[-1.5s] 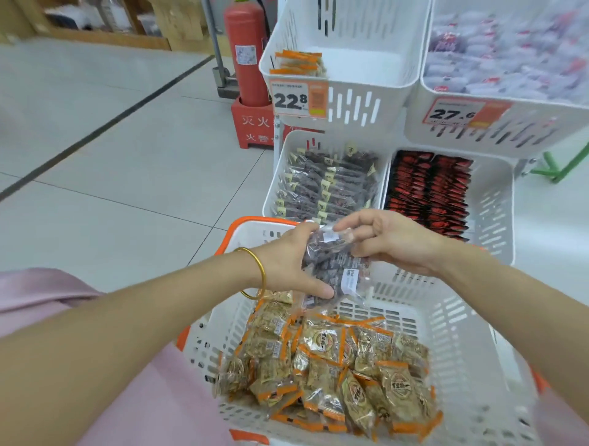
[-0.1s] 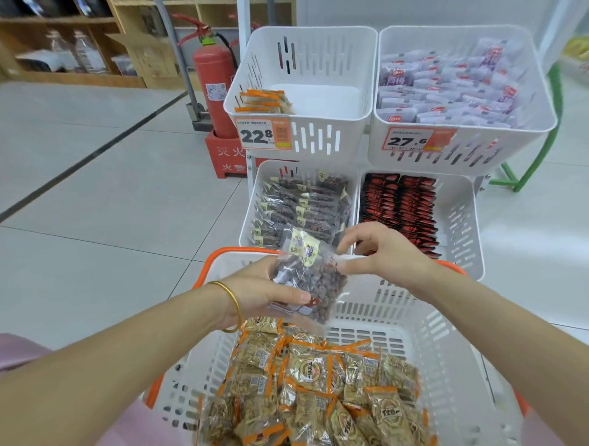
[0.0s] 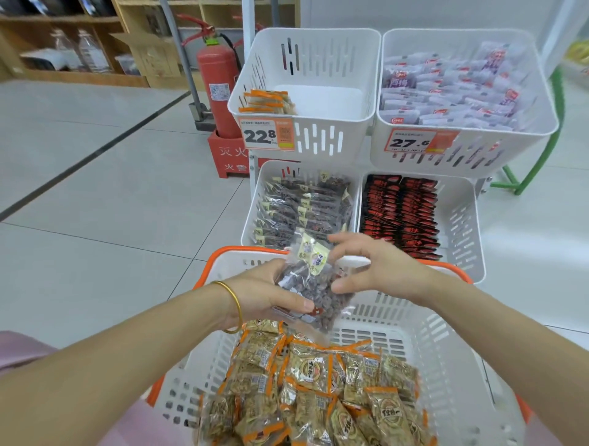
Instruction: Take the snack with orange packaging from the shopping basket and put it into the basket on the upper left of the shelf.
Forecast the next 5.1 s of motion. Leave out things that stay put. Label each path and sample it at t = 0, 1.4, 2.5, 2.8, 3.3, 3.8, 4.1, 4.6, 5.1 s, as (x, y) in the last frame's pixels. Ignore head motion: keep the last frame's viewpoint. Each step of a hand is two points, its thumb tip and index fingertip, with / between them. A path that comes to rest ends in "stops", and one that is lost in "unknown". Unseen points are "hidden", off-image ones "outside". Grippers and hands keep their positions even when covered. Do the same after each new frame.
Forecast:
clear packet of dark snacks: (313, 285) (368, 227) (305, 172) (288, 171) (317, 194) (322, 178) (325, 178) (321, 186) (319, 187)
left hand: (316, 304)/(311, 266) (277, 255)/(279, 235) (277, 208)/(283, 198) (279, 204)/(284, 199) (282, 191)/(295, 177) (279, 189)/(291, 163) (293, 186)/(305, 164) (275, 192)/(284, 184) (284, 194)/(285, 187)
right hand: (325, 289)/(322, 264) (370, 218)/(374, 223) (325, 183)/(316, 182) (307, 179)/(301, 180) (337, 194)/(327, 185) (344, 183)/(336, 172) (345, 184)/(338, 173) (339, 192)/(333, 179) (332, 195)/(328, 184)

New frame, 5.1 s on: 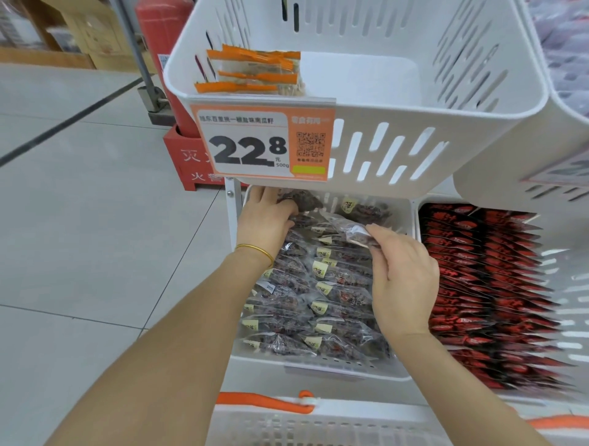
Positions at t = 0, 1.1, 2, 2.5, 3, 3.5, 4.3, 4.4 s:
clear packet of dark snacks: (352, 231) (342, 230) (354, 228) (414, 240) (424, 243) (408, 239) (385, 227) (382, 225)
left hand: (284, 233)/(286, 222) (298, 227)/(298, 191) (323, 224)/(304, 197) (334, 224)/(319, 194) (362, 255)/(369, 227) (359, 258)/(356, 238) (352, 260)/(343, 224) (350, 259)/(340, 223)
right hand: (378, 246)/(370, 227) (367, 244)/(359, 227) (381, 241)/(374, 221) (439, 243)/(435, 218) (442, 243)/(448, 227) (429, 238)/(430, 225) (375, 252)/(392, 216) (366, 250)/(389, 218)

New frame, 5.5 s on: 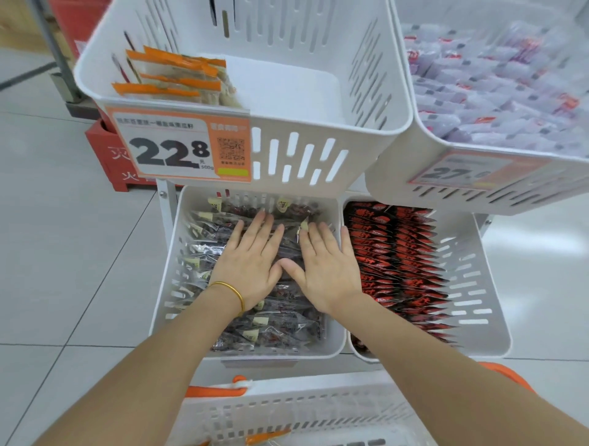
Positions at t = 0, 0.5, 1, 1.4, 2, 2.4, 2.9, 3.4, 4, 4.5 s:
orange-edged snack packets: hidden hidden outside outside outside (383, 409) outside (242, 112) (216, 94) (216, 94)
left hand: (283, 259)/(277, 226) (233, 405)/(218, 343) outside outside outside outside/(386, 387) (239, 197)/(183, 123) (228, 234)/(195, 167) outside outside
right hand: (287, 257)/(303, 223) (337, 439)/(317, 401) outside/(297, 438) outside outside/(361, 378) (373, 352)/(398, 300) outside (252, 85)/(238, 130) outside outside/(224, 425)

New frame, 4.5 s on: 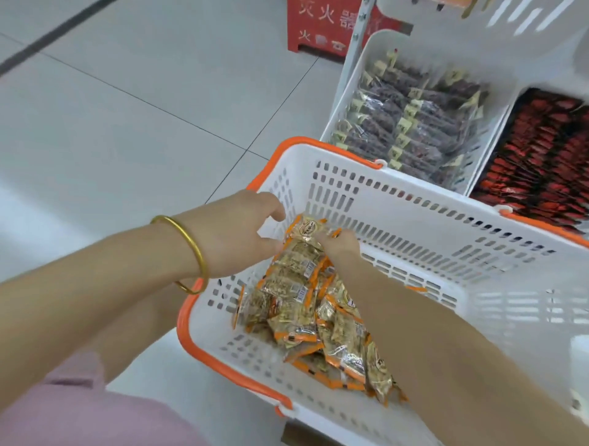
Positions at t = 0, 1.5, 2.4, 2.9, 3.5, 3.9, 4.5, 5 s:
orange-edged snack packets: (310, 232) (493, 154) outside outside outside stops
orange-edged snack packets: (429, 331) (429, 331) (429, 331) (429, 331) (429, 331) (429, 331) (456, 320) (552, 271)
left hand: (287, 238)/(290, 212) (503, 103)/(510, 133) outside outside (433, 247)/(456, 185) (438, 295)/(459, 236) (438, 296)/(452, 243) (469, 307)/(496, 201)
right hand: (318, 231)/(336, 229) (535, 151)/(534, 161) outside outside (504, 267)/(484, 247) (405, 317)/(424, 268) (438, 314)/(457, 311) (482, 219)/(474, 227)

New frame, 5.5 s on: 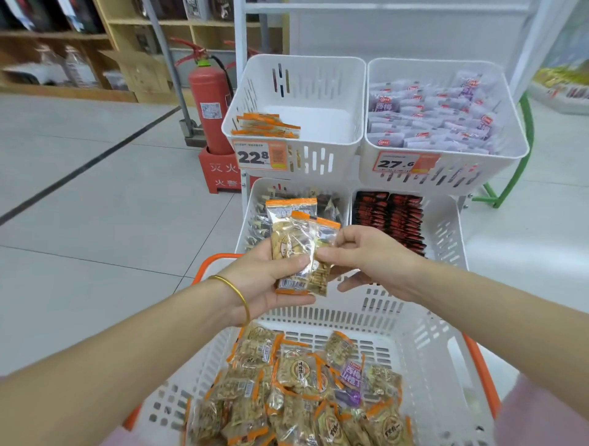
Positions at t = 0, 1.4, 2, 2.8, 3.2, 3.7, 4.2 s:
orange-edged snack packets: (302, 246) (335, 229) (326, 223) (326, 221) (325, 85) (282, 126) (293, 129)
left hand: (314, 259)/(315, 241) (300, 261)/(299, 234) (295, 216)/(295, 205) (329, 242)/(322, 199) (295, 133)/(271, 93) (273, 148)/(258, 131) (267, 162)/(252, 131)
right hand: (313, 252)/(324, 255) (342, 217)/(342, 217) (330, 217)/(327, 210) (318, 217)/(330, 190) (326, 85)/(333, 70) (298, 122)/(296, 126) (324, 113)/(310, 101)

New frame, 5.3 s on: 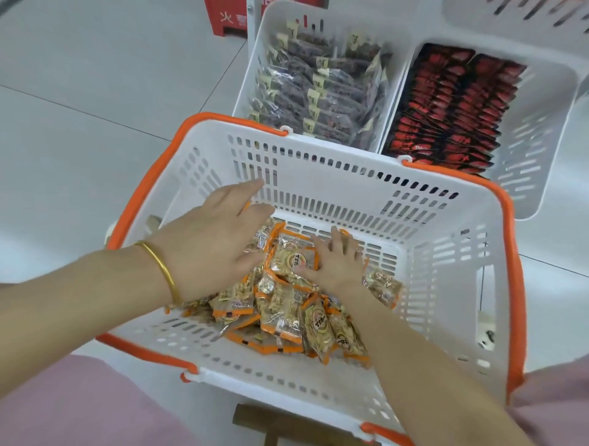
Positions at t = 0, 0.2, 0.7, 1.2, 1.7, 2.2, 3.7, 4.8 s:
orange-edged snack packets: (294, 260) (295, 258) (307, 270) (302, 235) (292, 191) outside outside hidden
left hand: (268, 246)/(278, 196) (272, 246)/(280, 197) (291, 240)/(304, 186) (285, 196)/(276, 178) (316, 125)/(311, 154) outside outside (318, 325)/(302, 284)
right hand: (294, 267)/(313, 235) (294, 269)/(307, 247) (315, 237)/(320, 232) (359, 207)/(357, 193) (336, 153)/(344, 152) outside outside (378, 255)/(376, 225)

